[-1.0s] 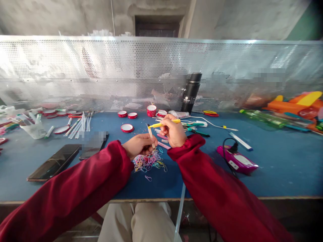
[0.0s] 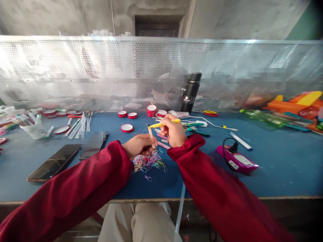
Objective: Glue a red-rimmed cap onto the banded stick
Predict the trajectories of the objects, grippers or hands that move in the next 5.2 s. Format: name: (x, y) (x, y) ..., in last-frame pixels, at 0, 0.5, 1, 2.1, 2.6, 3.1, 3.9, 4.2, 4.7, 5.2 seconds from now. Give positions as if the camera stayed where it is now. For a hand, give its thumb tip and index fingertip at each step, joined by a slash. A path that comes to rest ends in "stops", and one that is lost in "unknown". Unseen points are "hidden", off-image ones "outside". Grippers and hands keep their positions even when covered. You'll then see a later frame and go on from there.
left hand: (157, 139)/(156, 145) (157, 138)/(156, 145) (158, 139)/(156, 145) (156, 138)/(156, 145) (156, 138)/(155, 144) (155, 142)/(156, 143) (155, 144)/(156, 141) stops

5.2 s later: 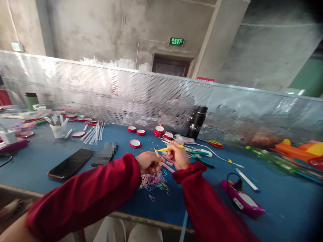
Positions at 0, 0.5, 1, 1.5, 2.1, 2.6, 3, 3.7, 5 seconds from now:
left hand: (160, 165)/(164, 162) (162, 162)/(164, 162) (162, 162)/(163, 161) (162, 163)/(163, 162) (163, 163)/(163, 161) (161, 164)/(163, 162) (161, 164)/(163, 163) (162, 162)/(163, 162) (162, 158)/(161, 160)

